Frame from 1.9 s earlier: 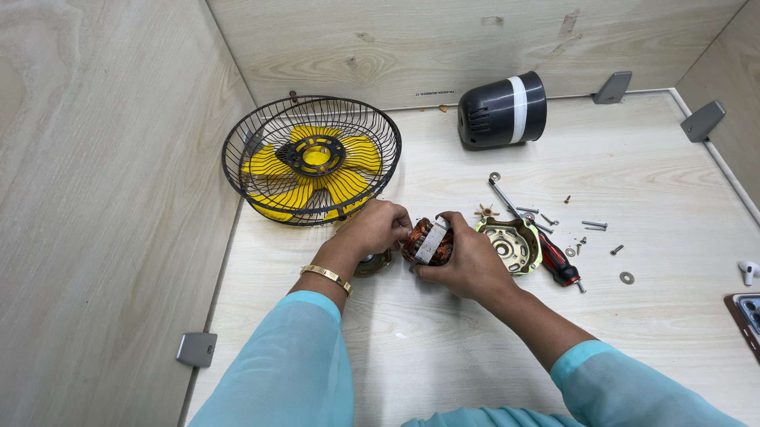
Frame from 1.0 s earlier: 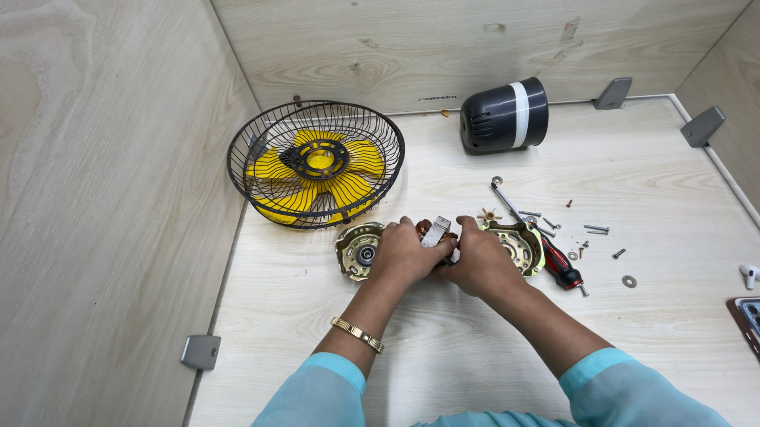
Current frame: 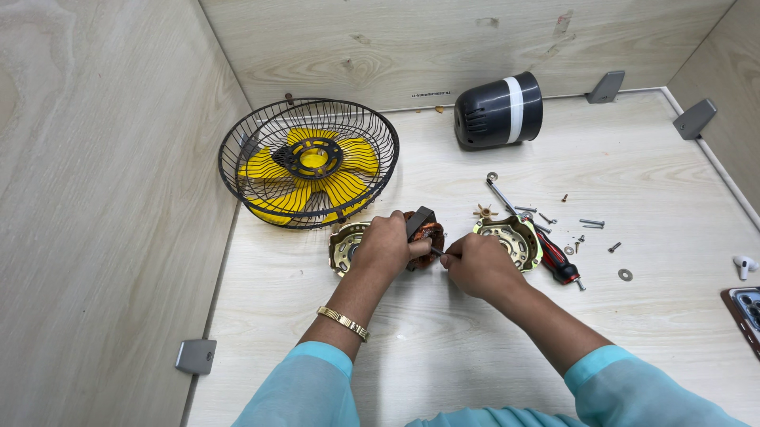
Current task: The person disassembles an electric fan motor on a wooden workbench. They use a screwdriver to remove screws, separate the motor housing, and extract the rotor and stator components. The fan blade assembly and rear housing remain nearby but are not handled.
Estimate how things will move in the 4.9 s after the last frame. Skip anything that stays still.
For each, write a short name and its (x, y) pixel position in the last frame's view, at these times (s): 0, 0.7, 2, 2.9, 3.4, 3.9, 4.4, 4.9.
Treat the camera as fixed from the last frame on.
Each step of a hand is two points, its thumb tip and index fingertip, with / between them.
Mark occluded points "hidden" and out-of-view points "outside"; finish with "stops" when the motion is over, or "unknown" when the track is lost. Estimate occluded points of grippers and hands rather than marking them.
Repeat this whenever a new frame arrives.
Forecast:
copper-wound stator: (422, 236) (432, 166) (427, 168) (419, 177) (417, 178) (416, 205) (418, 217) (449, 223)
rotor with steel shaft: (429, 248) (445, 167) (439, 174) (435, 184) (436, 186) (458, 175) (453, 210) (464, 206)
left hand: (430, 249)/(402, 237) (444, 159)/(421, 161) (442, 170)/(412, 157) (434, 178)/(405, 164) (435, 179)/(397, 168) (428, 194)/(406, 204) (433, 240)/(408, 223) (460, 251)/(432, 224)
right hand: (443, 261)/(449, 263) (463, 180)/(466, 192) (453, 180)/(454, 187) (458, 192)/(461, 208) (464, 188)/(467, 202) (502, 176)/(495, 205) (472, 230)/(460, 242) (486, 226)/(467, 235)

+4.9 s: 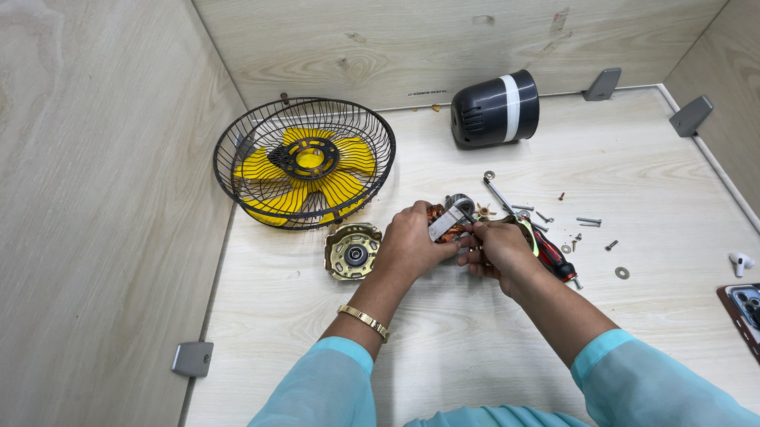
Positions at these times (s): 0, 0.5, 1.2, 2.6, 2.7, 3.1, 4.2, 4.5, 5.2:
copper-wound stator: (445, 223) (441, 228) (424, 230) stops
red and black screwdriver: (545, 248) (545, 248) (545, 248) (523, 222) (524, 223) (540, 236) (516, 214) (493, 204) (473, 182)
left hand: (456, 250)/(428, 224) (447, 257)/(417, 203) (359, 215)/(358, 223) (484, 228)/(483, 221) (494, 233)/(492, 223) (511, 269)/(508, 260) (478, 237)/(472, 219) (456, 227)/(439, 187) (436, 191)/(433, 185)
right hand: (482, 226)/(463, 235) (462, 250)/(472, 239) (466, 260)/(477, 238) (526, 230)/(526, 218) (531, 229)/(533, 218) (539, 245)/(546, 233) (520, 209)/(517, 186) (507, 196)/(482, 191) (464, 204)/(458, 170)

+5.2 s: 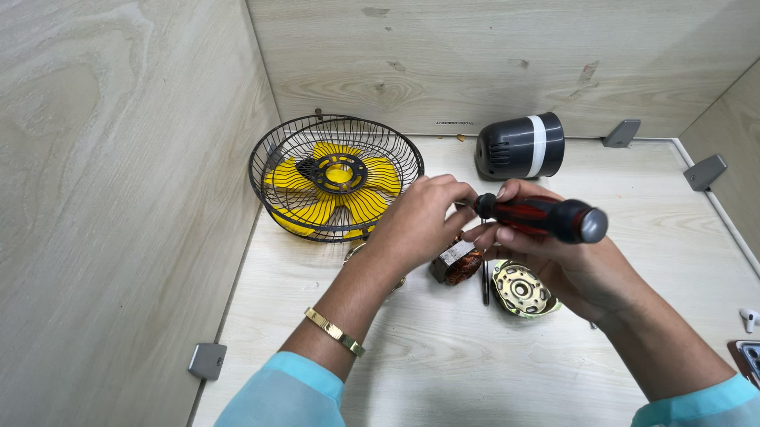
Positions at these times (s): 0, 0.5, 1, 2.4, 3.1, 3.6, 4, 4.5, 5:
copper-wound stator: (455, 261) (455, 261) (455, 261) (455, 261) (455, 261) (456, 263) (451, 269) (449, 278) (450, 281)
rotor with steel shaft: (486, 270) (486, 270) (486, 270) (486, 270) (486, 270) (486, 270) (486, 270) (491, 243) (482, 244)
red and black screwdriver: (522, 213) (640, 208) (512, 237) (468, 256) (481, 275) (477, 276) (483, 298) stops
left hand: (475, 217)/(471, 211) (371, 227)/(359, 202) (454, 295)/(428, 251) (361, 302)/(358, 270) (420, 282)/(411, 277) (441, 287)/(435, 234) (430, 286)/(433, 242) (455, 311)/(431, 266) (448, 311)/(426, 258)
right hand: (506, 234)/(501, 200) (680, 173)/(643, 194) (480, 243)/(495, 259) (447, 266)/(475, 257) (467, 279)/(476, 251) (466, 293)/(475, 249) (478, 278)/(483, 259) (494, 272)/(500, 260) (484, 260)/(493, 250)

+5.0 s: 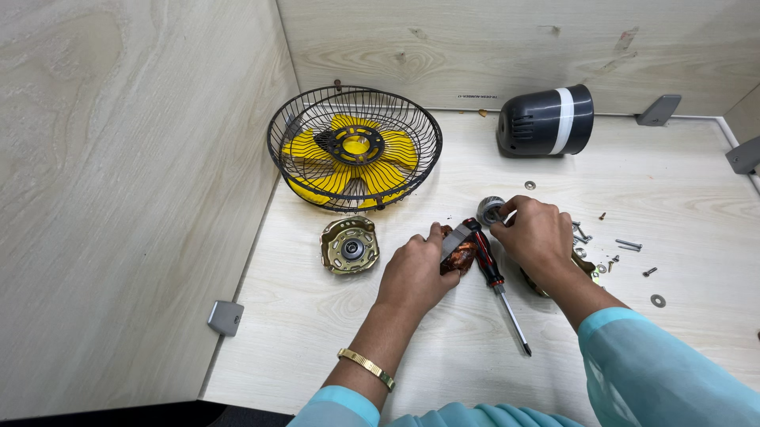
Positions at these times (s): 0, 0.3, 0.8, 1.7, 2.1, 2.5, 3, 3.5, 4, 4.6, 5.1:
copper-wound stator: (457, 249) (448, 251) (448, 246) (447, 244) (450, 241) (451, 229) (458, 203) (460, 207) (445, 214) (430, 207) (461, 253)
rotor with steel shaft: (492, 212) (494, 212) (492, 201) (452, 245) (454, 245) (450, 224) (444, 189) (452, 194) (432, 203) (421, 200) (460, 251)
brass motor end cover: (558, 272) (558, 272) (558, 272) (558, 272) (558, 272) (558, 272) (558, 272) (558, 272) (558, 272) (558, 272) (539, 264)
left hand: (455, 281)/(435, 229) (448, 256)/(430, 252) (441, 241)/(420, 235) (456, 248)/(436, 225) (458, 256)/(428, 218) (460, 247)/(428, 206) (472, 212)/(428, 177) (421, 172)/(446, 183) (417, 197)/(444, 207) (405, 188)/(426, 198) (446, 238)/(462, 252)
right hand: (495, 233)/(505, 222) (507, 226)/(513, 235) (505, 208)/(513, 218) (461, 254)/(470, 264) (458, 252)/(463, 256) (459, 249)/(450, 260) (464, 231)/(448, 229) (464, 222)/(447, 216) (460, 233)/(449, 220) (482, 230)/(478, 223) (503, 291)/(516, 241)

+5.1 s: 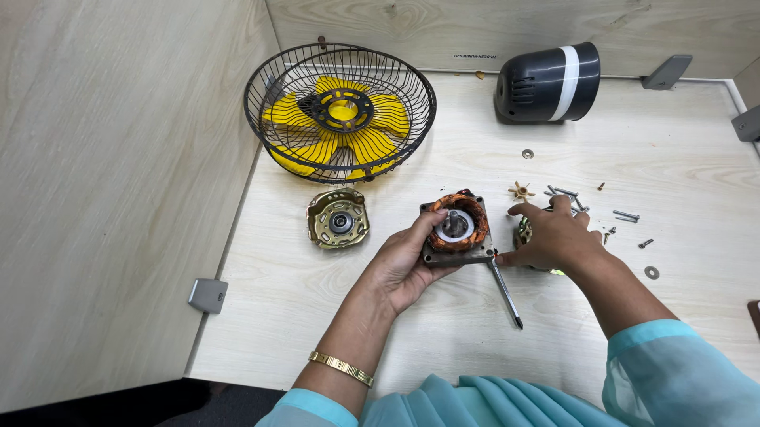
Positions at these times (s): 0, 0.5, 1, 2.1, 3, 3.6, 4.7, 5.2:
copper-wound stator: (456, 229) (443, 231) (417, 227) (374, 220) (404, 203) (420, 236) (433, 251) (428, 239)
rotor with steel shaft: (455, 225) (442, 227) (414, 223) (372, 215) (403, 199) hidden hidden hidden
brass motor end cover with dark bearing: (338, 218) (338, 218) (338, 218) hidden (517, 244) (437, 217) (460, 237) (469, 230)
brass motor end cover: (540, 241) (521, 177) (508, 210) (527, 219) stops
left hand: (439, 212)/(456, 226) (426, 210)/(444, 220) (398, 207)/(418, 214) (349, 193)/(380, 199) (391, 175)/(409, 186) (421, 221)/(432, 218) (414, 226)/(427, 235) (409, 220)/(419, 224)
right hand: (497, 266)/(513, 214) (512, 154)/(522, 147) (483, 215)/(504, 190) (412, 258)/(395, 246) (515, 255)/(515, 226) (451, 181)/(436, 175) (467, 203)/(458, 207) (459, 214)/(464, 198)

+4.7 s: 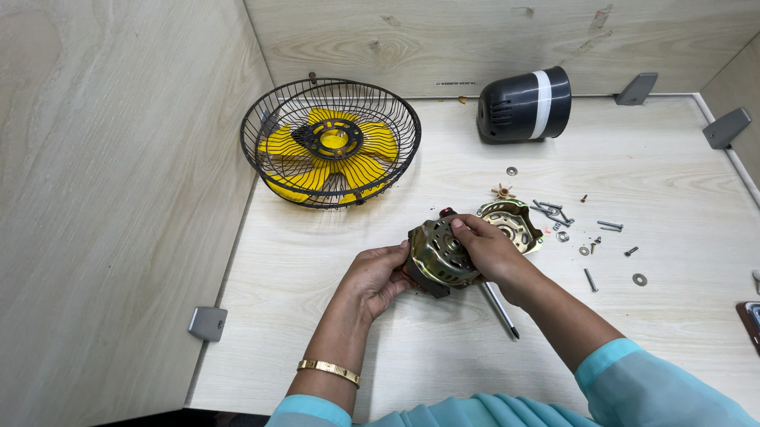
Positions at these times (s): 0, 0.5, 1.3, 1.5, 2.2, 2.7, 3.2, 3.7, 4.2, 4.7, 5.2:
copper-wound stator: (425, 267) (420, 255) (421, 157) (428, 160) (425, 171) (421, 175) (422, 180) (474, 191) (482, 191) (494, 183) (430, 208)
rotor with steel shaft: hidden hidden (454, 152) (459, 160) (453, 166) (474, 168) (495, 169) (488, 180) (480, 190) (493, 183) (426, 207)
brass motor end cover with dark bearing: (448, 250) (454, 244) (484, 160) (486, 157) (481, 163) (469, 167) (467, 177) (503, 199) (507, 224) (504, 223) (448, 245)
left hand: (406, 244)/(419, 252) (401, 238)/(411, 241) (394, 142)/(397, 133) (407, 140)/(403, 128) (392, 153)/(402, 153) (393, 155)/(399, 151) (395, 166)/(395, 156) (472, 176)/(455, 182) (318, 129)/(339, 114) (439, 145)/(393, 114) (381, 182)/(439, 189)
right hand: (454, 219)/(447, 223) (446, 229)/(451, 214) (500, 158)/(474, 136) (489, 171)/(480, 122) (477, 189)/(495, 118) (469, 190)/(477, 123) (468, 169)/(473, 148) (483, 186)/(461, 171) (528, 171)/(457, 165) (537, 162)/(457, 165) (466, 172)/(464, 222)

